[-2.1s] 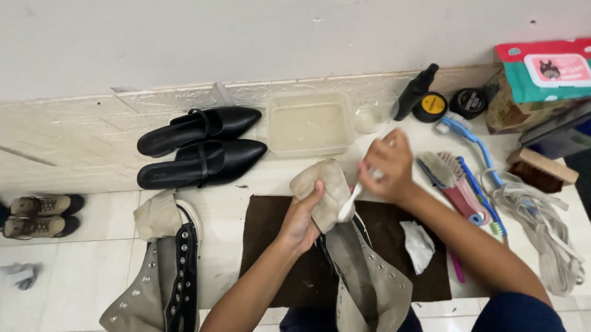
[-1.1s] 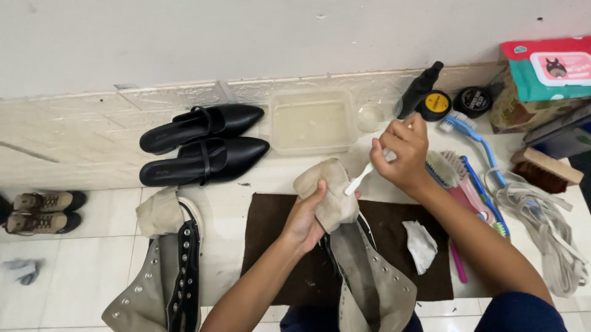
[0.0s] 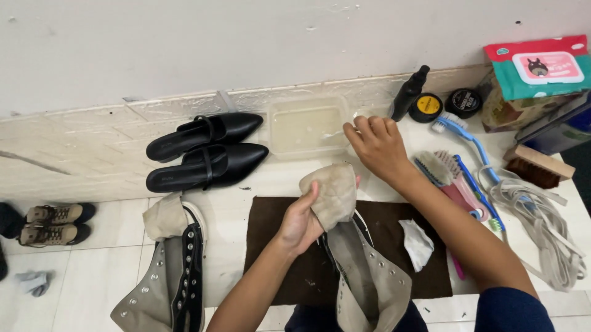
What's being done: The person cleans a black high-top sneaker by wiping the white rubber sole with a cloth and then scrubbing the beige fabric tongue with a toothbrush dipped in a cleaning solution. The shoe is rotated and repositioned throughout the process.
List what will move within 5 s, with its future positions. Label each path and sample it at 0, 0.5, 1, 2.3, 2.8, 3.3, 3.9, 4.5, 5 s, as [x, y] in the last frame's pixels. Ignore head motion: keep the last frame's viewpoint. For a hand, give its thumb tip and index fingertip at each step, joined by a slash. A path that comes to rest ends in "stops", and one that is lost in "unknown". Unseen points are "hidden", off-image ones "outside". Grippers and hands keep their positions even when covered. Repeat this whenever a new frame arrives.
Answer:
white toothbrush: [349, 131] [359, 174] [356, 175] [361, 172] [359, 183] [355, 186] [377, 103] [392, 127] [363, 159]
left hand: [320, 173]/[341, 171] [305, 167]/[342, 161] [304, 173]/[329, 153] [302, 173]/[322, 151] [301, 174]/[320, 151] [304, 174]/[324, 152] [311, 177]/[334, 157] [312, 176]/[339, 164] [315, 179]/[343, 166]
right hand: [356, 127]/[354, 126] [355, 152]/[368, 161] [354, 156]/[365, 164] [363, 154]/[373, 163] [361, 161]/[371, 167] [362, 155]/[374, 162] [391, 96]/[387, 105] [397, 101]/[413, 115] [364, 139]/[377, 148]

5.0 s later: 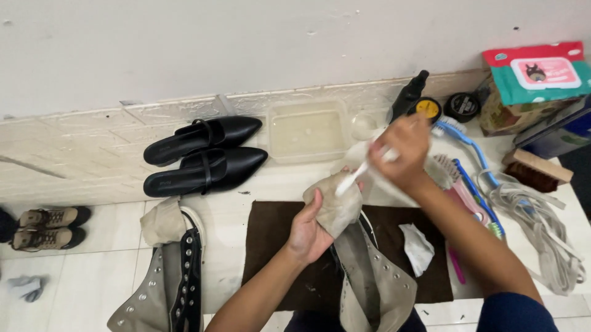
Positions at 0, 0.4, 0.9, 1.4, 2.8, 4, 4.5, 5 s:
white toothbrush: [366, 165] [370, 158] [391, 109] [394, 99] [361, 154] [365, 160] [363, 162] [346, 187]
left hand: [318, 185]/[346, 172] [321, 186]/[349, 173] [319, 184]/[342, 171] [326, 191]/[335, 172] [328, 195]/[328, 171] [305, 183]/[337, 165] stops
right hand: [368, 145]/[380, 154] [372, 136]/[386, 149] [397, 100]/[410, 102] [410, 100]/[407, 98] [347, 153]/[375, 150] [350, 161]/[376, 150] [347, 168]/[372, 154] [335, 188]/[357, 168]

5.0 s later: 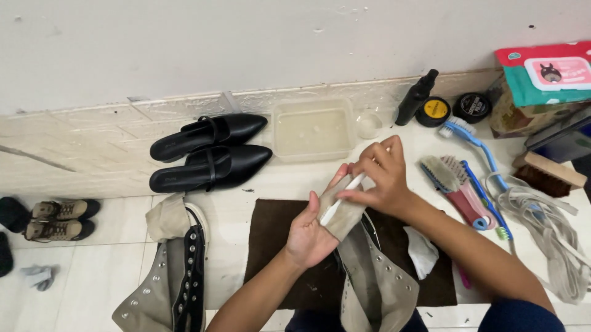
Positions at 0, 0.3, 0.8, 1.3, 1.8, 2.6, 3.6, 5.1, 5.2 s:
white toothbrush: [351, 188] [408, 99] [385, 105] [376, 167] [384, 161] [378, 166] [386, 158] [376, 163] [361, 187]
left hand: [313, 185]/[346, 164] [310, 186]/[346, 166] [315, 189]/[356, 174] [316, 187]/[351, 173] [320, 186]/[354, 173] [320, 186]/[353, 175] [316, 186]/[350, 170] [309, 184]/[334, 159] [310, 184]/[335, 159]
right hand: [339, 189]/[362, 169] [407, 101]/[421, 100] [394, 109]/[396, 108] [363, 159]/[393, 150] [363, 158]/[395, 152] [356, 164]/[389, 161] [365, 155]/[395, 153] [351, 177]/[377, 161] [345, 193]/[370, 173]

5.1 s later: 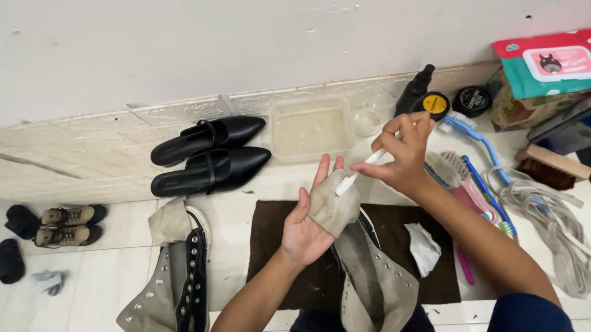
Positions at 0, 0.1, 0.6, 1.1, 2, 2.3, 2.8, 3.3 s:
white toothbrush: [370, 160] [356, 185] [380, 101] [378, 112] [356, 160] [352, 168] [333, 208] [383, 116]
left hand: [303, 184]/[328, 158] [304, 184]/[329, 158] [301, 184]/[327, 159] [305, 185]/[343, 167] [297, 188]/[316, 159] [296, 190]/[309, 160] [296, 194]/[304, 162] [302, 192]/[316, 159]
right hand: [346, 175]/[372, 158] [340, 192]/[365, 171] [393, 98]/[397, 103] [393, 102]/[389, 108] [338, 177]/[358, 155] [334, 185]/[354, 163] [321, 214]/[344, 188] [376, 119]/[400, 108]

